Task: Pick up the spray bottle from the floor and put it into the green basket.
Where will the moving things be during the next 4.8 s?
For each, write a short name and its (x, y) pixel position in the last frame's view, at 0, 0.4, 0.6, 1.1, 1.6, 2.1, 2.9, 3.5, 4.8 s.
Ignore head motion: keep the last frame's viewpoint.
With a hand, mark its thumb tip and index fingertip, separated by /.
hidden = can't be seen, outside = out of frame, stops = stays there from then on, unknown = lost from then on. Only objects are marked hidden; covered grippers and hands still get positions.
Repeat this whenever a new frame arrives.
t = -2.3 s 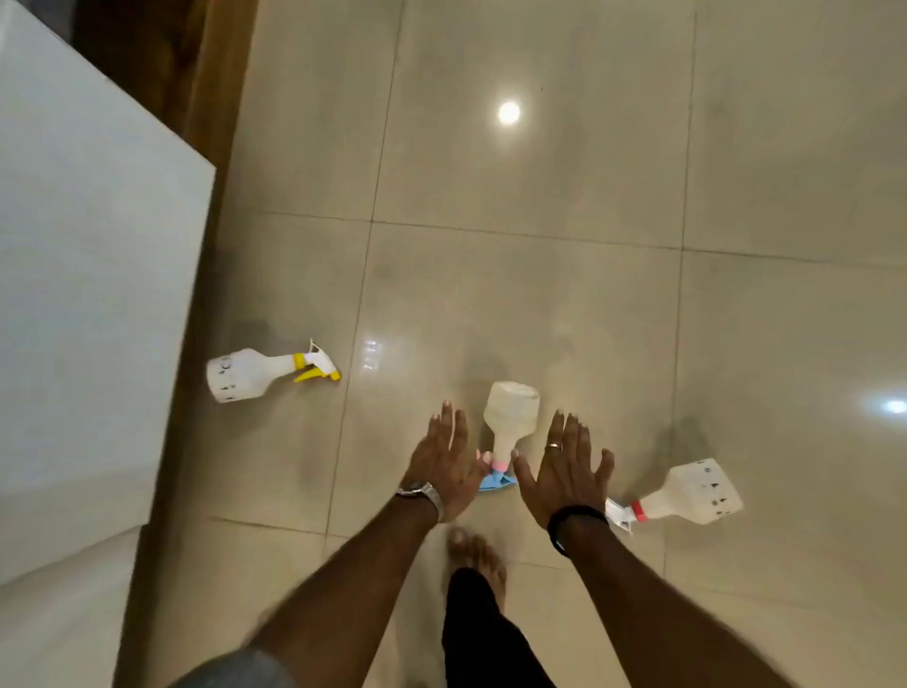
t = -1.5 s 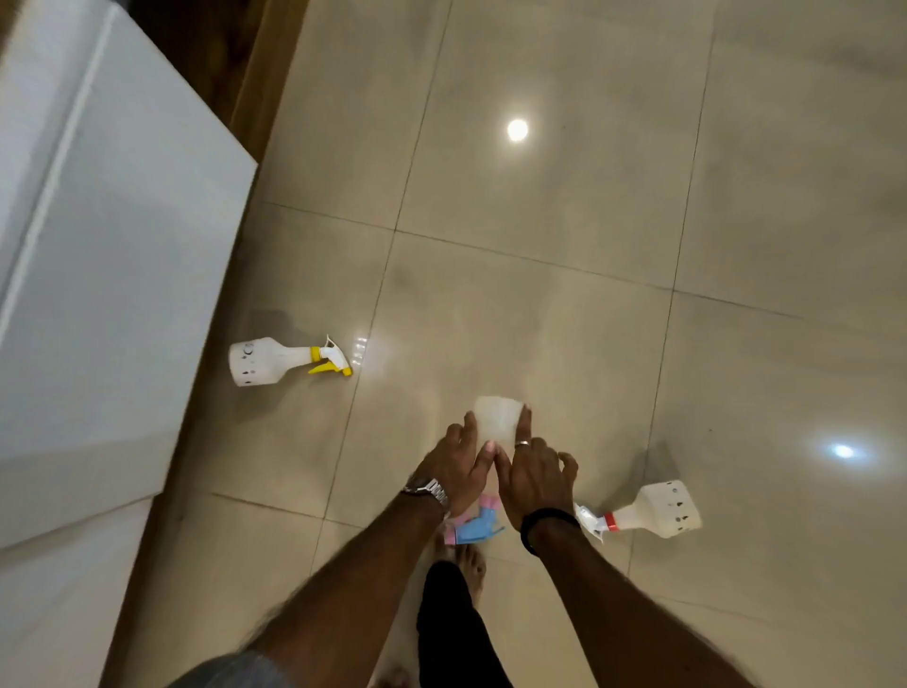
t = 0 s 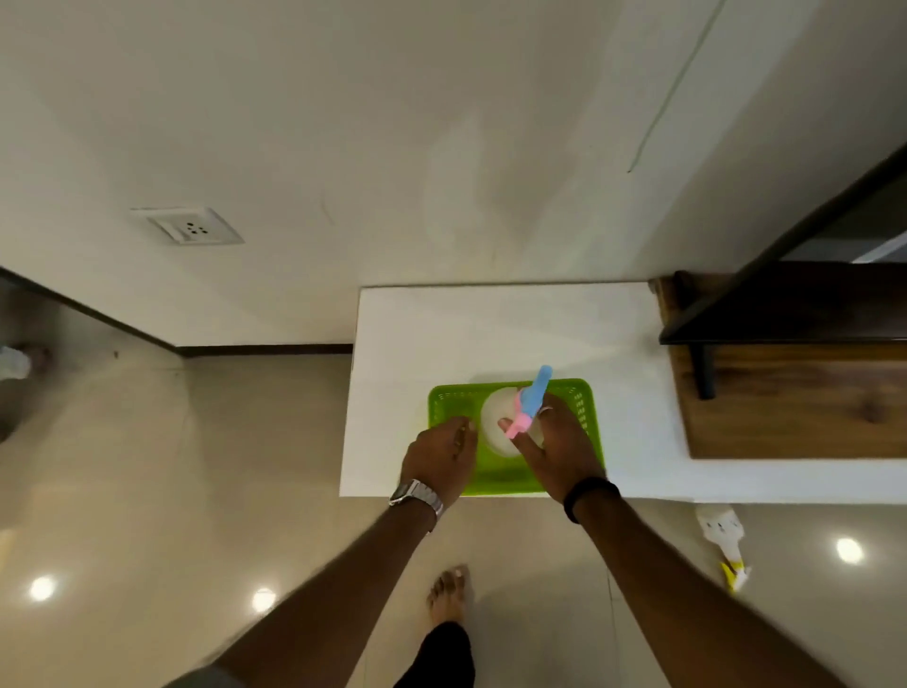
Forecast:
spray bottle with blue and pink trigger: (514, 417) (463, 419) (458, 416) (452, 402) stops
left hand: (467, 425)/(467, 430) (423, 435)/(434, 412) (414, 422)/(428, 403) (413, 420)/(412, 388) (484, 556)/(470, 529) outside outside outside outside/(832, 632)
right hand: (502, 426)/(515, 409) (458, 433)/(462, 416) (454, 427)/(466, 404) (452, 419)/(481, 389) (569, 532)/(594, 484) outside outside outside outside/(871, 677)

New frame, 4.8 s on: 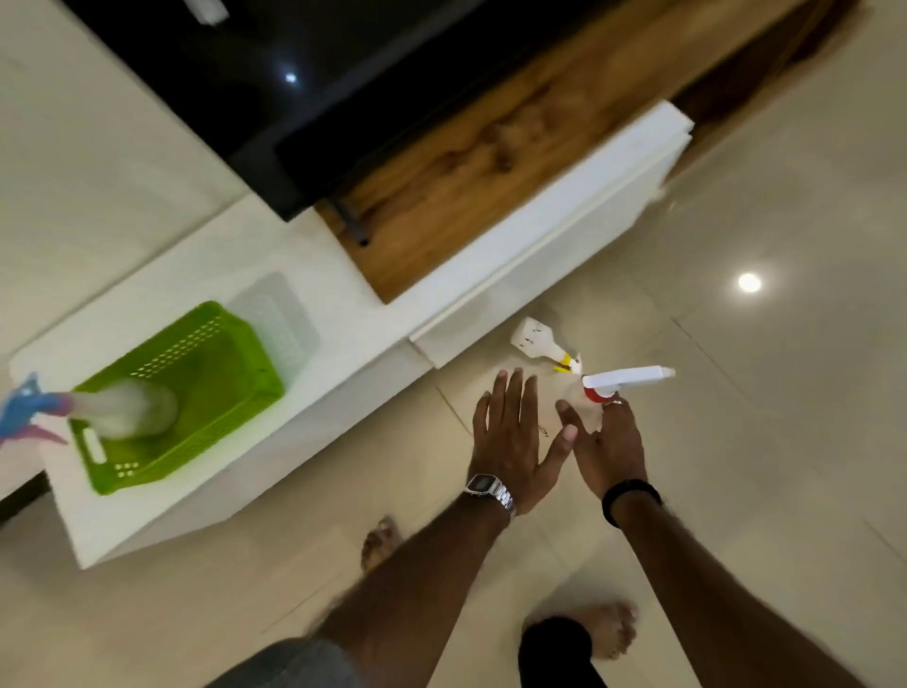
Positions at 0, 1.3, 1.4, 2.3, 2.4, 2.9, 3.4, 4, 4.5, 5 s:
spray bottle with white trigger and red collar: (607, 400) (166, 370) stops
spray bottle with yellow trigger: (541, 343) (541, 343) (541, 343) (541, 343) (541, 343) (546, 343) (550, 342) (580, 284) (317, 325) (196, 369)
left hand: (553, 419)/(519, 372) (168, 472)/(139, 441) (191, 484)/(162, 447) (543, 370)/(534, 314) (555, 357)/(552, 302) (539, 358)/(551, 324) (544, 359)/(541, 319) (587, 307)/(543, 268) (327, 355)/(254, 336) (201, 485)/(152, 453)
right hand: (552, 398)/(571, 385) (156, 397)/(184, 350) (160, 396)/(185, 342) (579, 389)/(603, 340) (588, 385)/(615, 338) (559, 376)/(589, 348) (563, 354)/(581, 355) (572, 273)/(582, 282) (291, 334)/(328, 333) (169, 386)/(195, 350)

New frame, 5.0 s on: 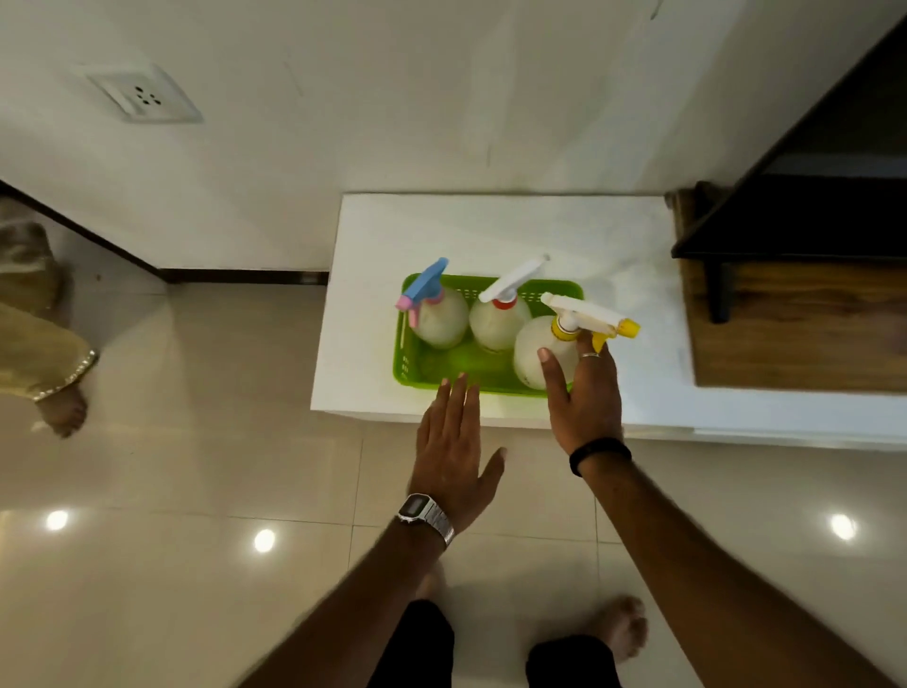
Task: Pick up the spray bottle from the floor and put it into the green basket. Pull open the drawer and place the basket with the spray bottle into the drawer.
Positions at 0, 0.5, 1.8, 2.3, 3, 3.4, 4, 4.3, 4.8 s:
white drawer: (506, 415) (506, 415) (506, 415) (503, 425) (499, 442) (499, 476) (499, 531) (498, 544) (490, 541)
left hand: (499, 445)/(470, 384) (479, 439)/(468, 381) unknown
right hand: (547, 353)/(571, 331) (539, 366)/(572, 356) (542, 473)/(562, 424) (538, 477)/(559, 430) (521, 487)/(543, 442) (519, 581)/(543, 517) outside/(545, 636) outside/(543, 653) (585, 408)/(607, 376)

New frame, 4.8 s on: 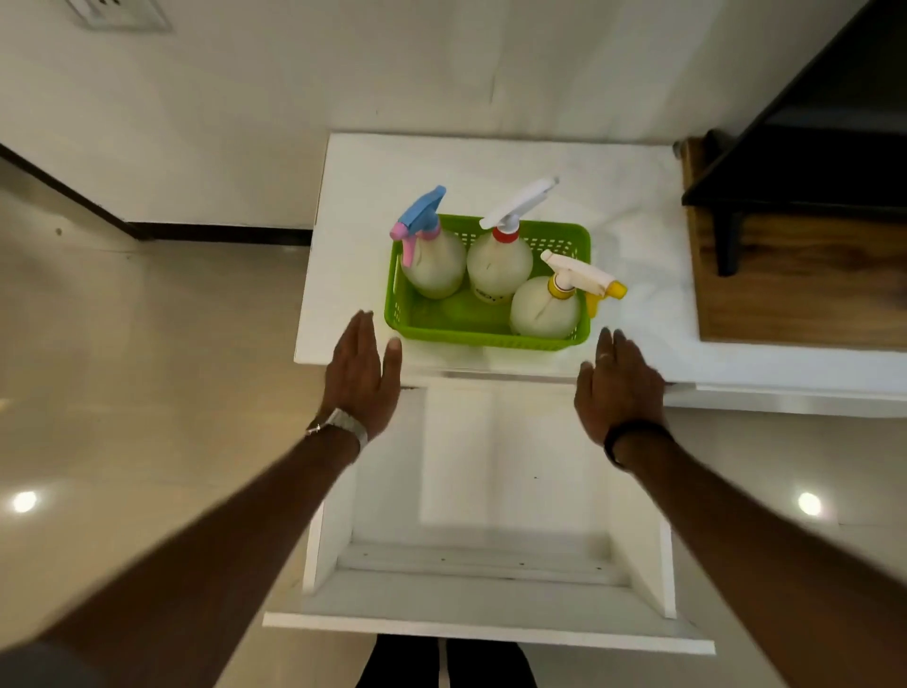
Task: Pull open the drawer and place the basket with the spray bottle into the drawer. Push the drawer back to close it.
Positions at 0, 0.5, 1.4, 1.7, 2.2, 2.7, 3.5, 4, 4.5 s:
green plastic basket: (488, 285) (489, 289) (456, 511) (448, 505) (433, 508) (416, 507) stops
white drawer: (490, 508) (490, 508) (490, 508) (490, 508) (490, 508) (490, 508) (492, 489) (491, 452) (494, 412)
left hand: (389, 336)/(366, 312) (381, 298)/(386, 315) (369, 524)/(381, 517) (367, 482)/(396, 511) (335, 500)/(341, 508) (382, 598)/(392, 578) (351, 570)/(381, 593) (375, 485)/(418, 504) (367, 394)/(412, 429)
right hand: (589, 358)/(612, 326) (587, 310)/(583, 328) (540, 558)/(533, 525) (518, 530)/(519, 514) (510, 504)/(497, 517) (496, 493)/(494, 510) (555, 565)/(536, 587) (532, 502)/(529, 518) (545, 406)/(541, 436)

